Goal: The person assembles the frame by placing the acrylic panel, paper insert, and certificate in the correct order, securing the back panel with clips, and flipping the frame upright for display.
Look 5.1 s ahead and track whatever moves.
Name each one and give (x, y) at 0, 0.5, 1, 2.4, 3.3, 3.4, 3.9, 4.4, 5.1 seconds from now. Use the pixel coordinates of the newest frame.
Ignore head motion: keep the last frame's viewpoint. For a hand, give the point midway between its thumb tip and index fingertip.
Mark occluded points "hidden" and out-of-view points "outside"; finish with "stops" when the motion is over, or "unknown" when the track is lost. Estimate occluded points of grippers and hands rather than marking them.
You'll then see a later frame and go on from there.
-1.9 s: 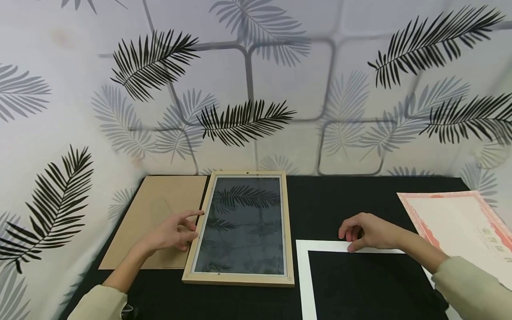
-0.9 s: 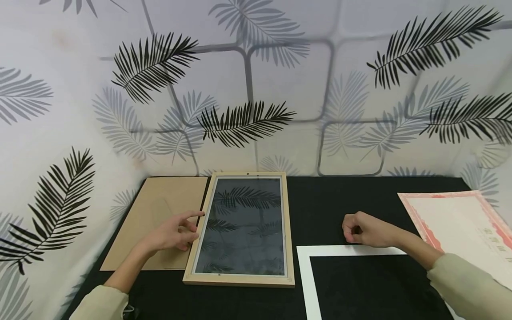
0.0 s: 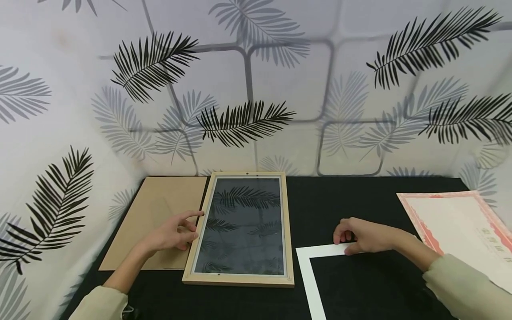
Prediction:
right hand: (333, 242) (334, 241) (328, 240) (300, 246) (333, 228) (354, 225) (398, 233) (401, 236) (398, 227)

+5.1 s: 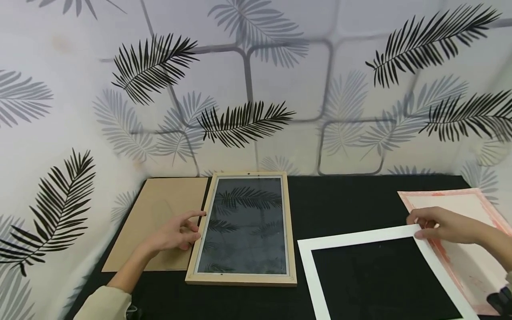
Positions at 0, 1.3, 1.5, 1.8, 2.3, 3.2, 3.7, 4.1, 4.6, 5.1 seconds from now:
white paper mat border: (383, 276) (335, 213) (319, 212) (305, 208) (287, 205) (253, 192) (252, 209) (254, 217) (255, 213) (247, 220)
left hand: (210, 218) (209, 217) (209, 218) (208, 219) (215, 212) (223, 210) (219, 212) (219, 214) (218, 220) (212, 225)
right hand: (399, 225) (393, 197) (380, 200) (367, 203) (347, 209) (311, 216) (302, 227) (293, 213) (293, 210) (285, 215)

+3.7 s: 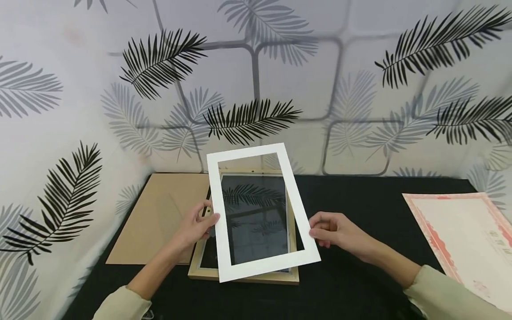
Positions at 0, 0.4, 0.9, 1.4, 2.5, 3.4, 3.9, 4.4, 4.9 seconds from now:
white paper mat border: (257, 207) (258, 215) (259, 211) (251, 217) stops
left hand: (223, 209) (223, 211) (222, 217) (216, 222) (217, 221) (216, 222) (216, 220) (214, 223) (213, 226)
right hand: (306, 226) (297, 212) (297, 209) (289, 214) (288, 215) (284, 214) (285, 214) (288, 213) (310, 210)

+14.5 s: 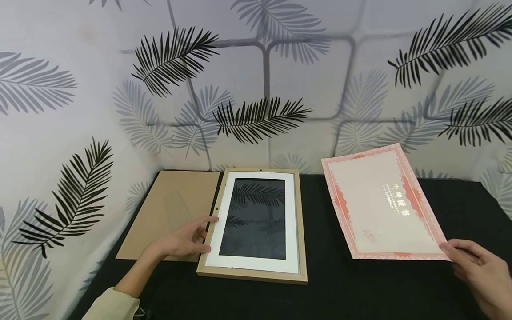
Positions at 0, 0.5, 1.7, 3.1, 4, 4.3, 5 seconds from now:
red-bordered certificate: (378, 204) (357, 197) (311, 197) (275, 202) (269, 190) (266, 185) (265, 180)
left hand: (221, 228) (221, 228) (220, 228) (220, 228) (278, 225) (272, 221) (262, 211)
right hand: (427, 236) (405, 227) (360, 218) (323, 218) (320, 212) (316, 210) (315, 200)

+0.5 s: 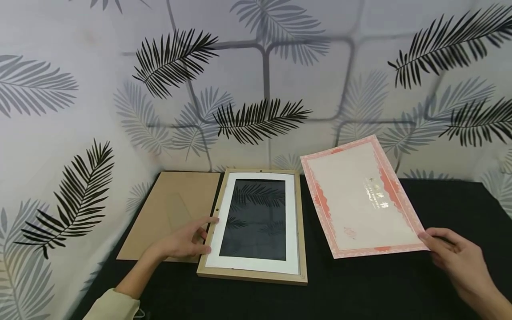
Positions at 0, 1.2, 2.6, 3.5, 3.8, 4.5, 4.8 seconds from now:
red-bordered certificate: (358, 197) (311, 198) (276, 203) (270, 190) (267, 186) (265, 181) (279, 181)
left hand: (221, 229) (221, 229) (221, 229) (278, 225) (272, 221) (262, 212) (254, 203)
right hand: (406, 227) (360, 219) (323, 218) (320, 213) (316, 210) (315, 200) (317, 188)

